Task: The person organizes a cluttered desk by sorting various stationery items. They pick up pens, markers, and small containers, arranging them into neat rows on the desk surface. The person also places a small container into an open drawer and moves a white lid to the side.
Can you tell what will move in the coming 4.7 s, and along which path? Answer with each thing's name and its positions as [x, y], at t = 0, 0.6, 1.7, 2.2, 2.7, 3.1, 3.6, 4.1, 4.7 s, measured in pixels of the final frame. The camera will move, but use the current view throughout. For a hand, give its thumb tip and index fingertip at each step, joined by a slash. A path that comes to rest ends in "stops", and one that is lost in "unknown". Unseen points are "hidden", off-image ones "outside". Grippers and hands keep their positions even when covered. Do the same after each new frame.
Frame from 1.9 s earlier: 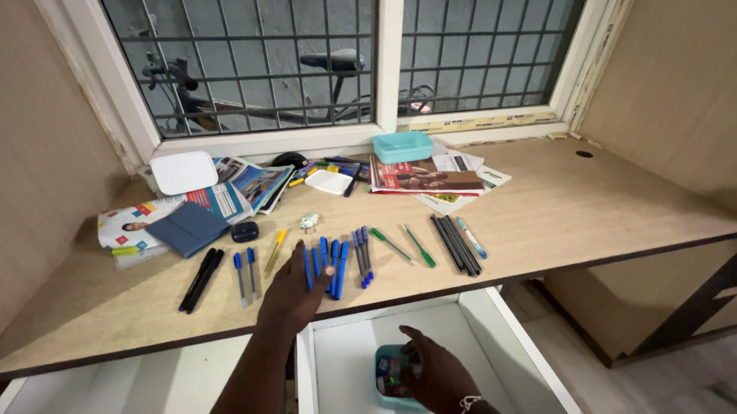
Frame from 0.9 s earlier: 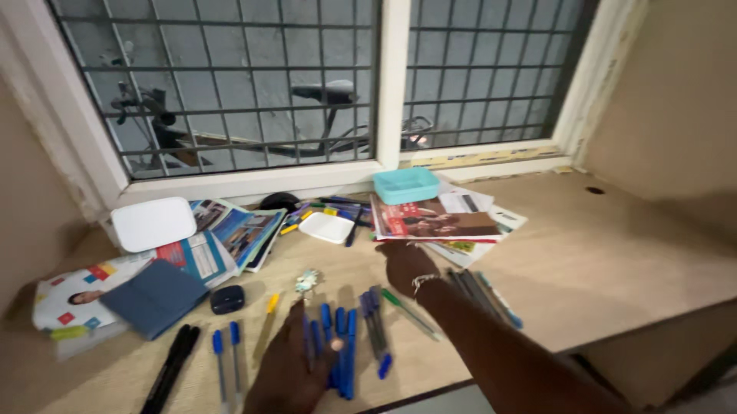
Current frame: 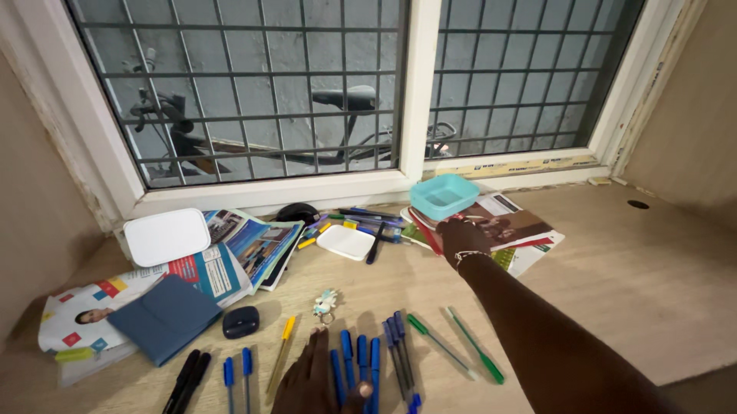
small erasers and sharpeners: hidden hidden hidden [472, 330] outside hidden hidden hidden hidden
left hand: [363, 383]/[318, 330] [356, 384]/[314, 335] [354, 393]/[311, 332] [364, 390]/[316, 333] [365, 387]/[317, 329] [365, 390]/[316, 331] [365, 390]/[316, 333] [359, 388]/[313, 329] [338, 356]/[311, 322]
right hand: [445, 235]/[441, 233] [394, 224]/[396, 223] [438, 242]/[433, 231] [485, 293]/[455, 296] outside outside outside [432, 385]/[424, 345] [415, 357]/[425, 315]

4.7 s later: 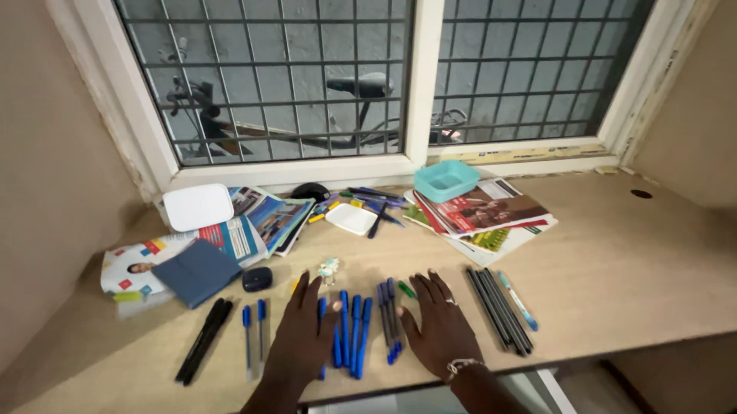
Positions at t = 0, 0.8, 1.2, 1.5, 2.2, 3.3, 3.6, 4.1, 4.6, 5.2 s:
small white lid: [350, 219] [350, 218] [345, 232] [341, 223] [390, 286] outside outside outside outside outside
left hand: [338, 306]/[317, 280] [360, 244]/[361, 240] [346, 247]/[345, 247] [340, 242]/[333, 233] [392, 337]/[380, 329] outside outside outside outside outside
right hand: [403, 312]/[414, 279] [404, 319]/[412, 284] [406, 314]/[412, 283] [406, 313]/[415, 281] [417, 315]/[421, 283] outside/[515, 394] outside/[517, 398] outside outside outside

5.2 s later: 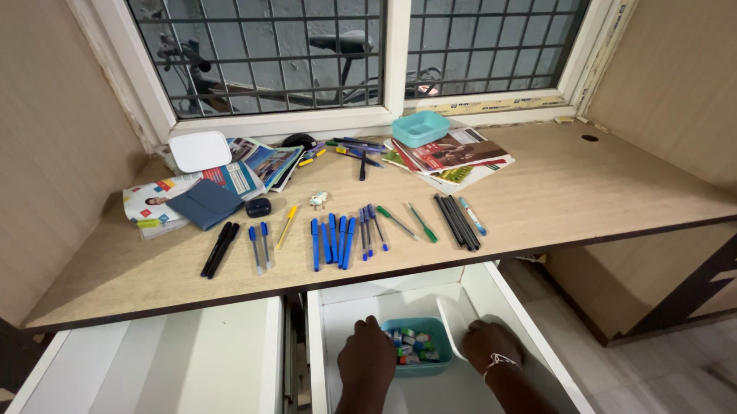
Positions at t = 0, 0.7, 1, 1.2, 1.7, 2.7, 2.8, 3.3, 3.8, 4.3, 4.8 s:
teal box with white lid: [199, 152] [199, 152] [199, 152] [199, 152] [199, 152] [199, 152] [201, 152] [210, 150] [218, 154] [186, 157] [105, 252]
teal tub of erasers and sharpeners: [416, 346] [406, 323] [406, 323] [406, 323] hidden hidden hidden hidden hidden hidden hidden
left hand: [387, 337]/[372, 334] [342, 297]/[341, 292] [266, 276]/[244, 256] [202, 271]/[159, 268] [205, 276]/[194, 259] [209, 173]/[185, 153] [211, 176]/[190, 162] [208, 168]/[183, 157] [214, 168]/[189, 163] [165, 163]/[172, 184] [81, 225]/[89, 244]
right hand: [472, 330]/[473, 333] [436, 308]/[435, 302] [403, 270]/[400, 251] [389, 249]/[387, 225] [375, 227]/[380, 210] [384, 245]/[390, 221] [381, 243]/[390, 218] [382, 243]/[392, 218] [384, 246]/[394, 221] [382, 238]/[389, 214] [374, 231]/[382, 207]

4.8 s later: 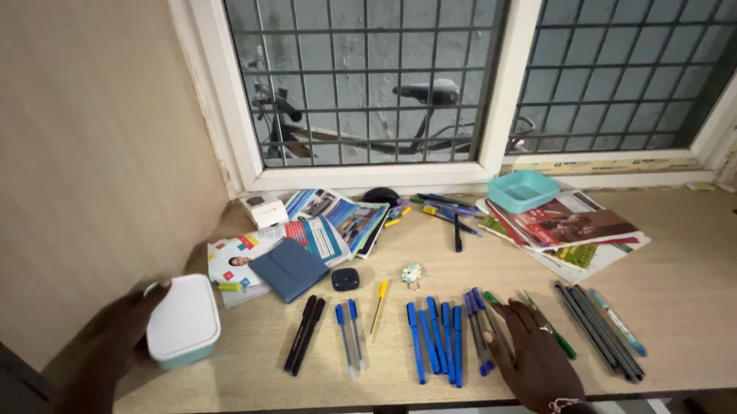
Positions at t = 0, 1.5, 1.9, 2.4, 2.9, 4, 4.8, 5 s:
dark navy pen: [457, 232] [457, 232] [457, 232] [459, 229] [419, 233] [305, 334] [307, 321] [307, 321]
left hand: [164, 286]/[167, 304] [264, 310]/[270, 301] [267, 315]/[280, 304] [269, 311]/[282, 297] [269, 309]/[280, 295] [308, 322]/[292, 298] [308, 316]/[291, 301] [308, 315]/[291, 300]
right hand: [493, 337]/[500, 302] [491, 330]/[492, 300] [475, 264]/[474, 251] [462, 253]/[468, 252] [443, 238]/[441, 231] [328, 307]/[309, 300] [444, 258]/[455, 235] [439, 258]/[458, 230]

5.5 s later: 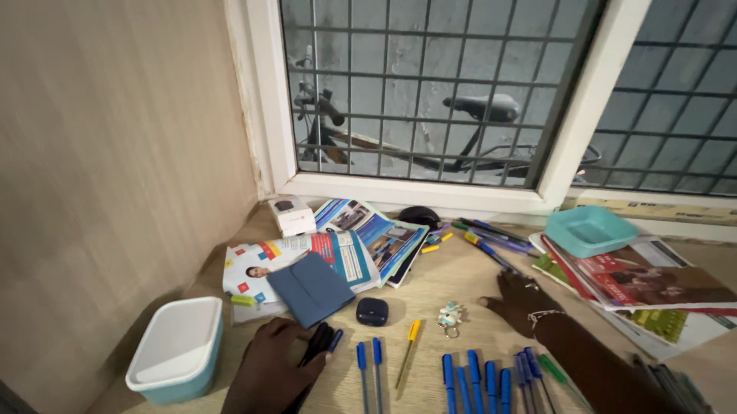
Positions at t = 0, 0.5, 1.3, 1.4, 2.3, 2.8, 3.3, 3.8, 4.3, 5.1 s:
thin pen refill: [493, 255] [487, 258] [490, 262] [498, 263] [523, 348] [535, 349] [533, 353] [537, 362] [541, 362] [527, 373]
blue pen: [450, 384] [450, 384] [450, 384] [450, 384] [450, 384] [458, 399] [472, 385] [451, 371] [455, 376] [463, 386]
left hand: [325, 360]/[309, 335] [326, 359]/[308, 334] [324, 358]/[307, 337] [324, 357]/[308, 334] [414, 413]/[404, 408] outside outside/[437, 406] [426, 406]/[417, 393] [427, 410]/[419, 394] outside/[432, 391]
right hand: [482, 302]/[503, 277] [485, 297]/[500, 268] [511, 280]/[514, 271] [520, 286]/[521, 272] [562, 381]/[549, 358] [570, 379]/[557, 361] [577, 381]/[561, 363] [587, 389]/[565, 365] [589, 385]/[568, 363] [586, 394]/[560, 366]

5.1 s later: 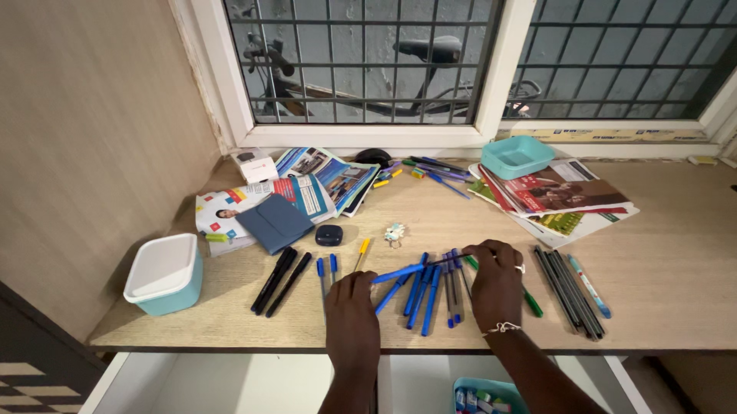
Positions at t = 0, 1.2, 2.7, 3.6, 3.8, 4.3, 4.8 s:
right hand: [484, 268]/[467, 251] [472, 265]/[465, 236] [452, 273]/[452, 257] [460, 263]/[458, 250] stops

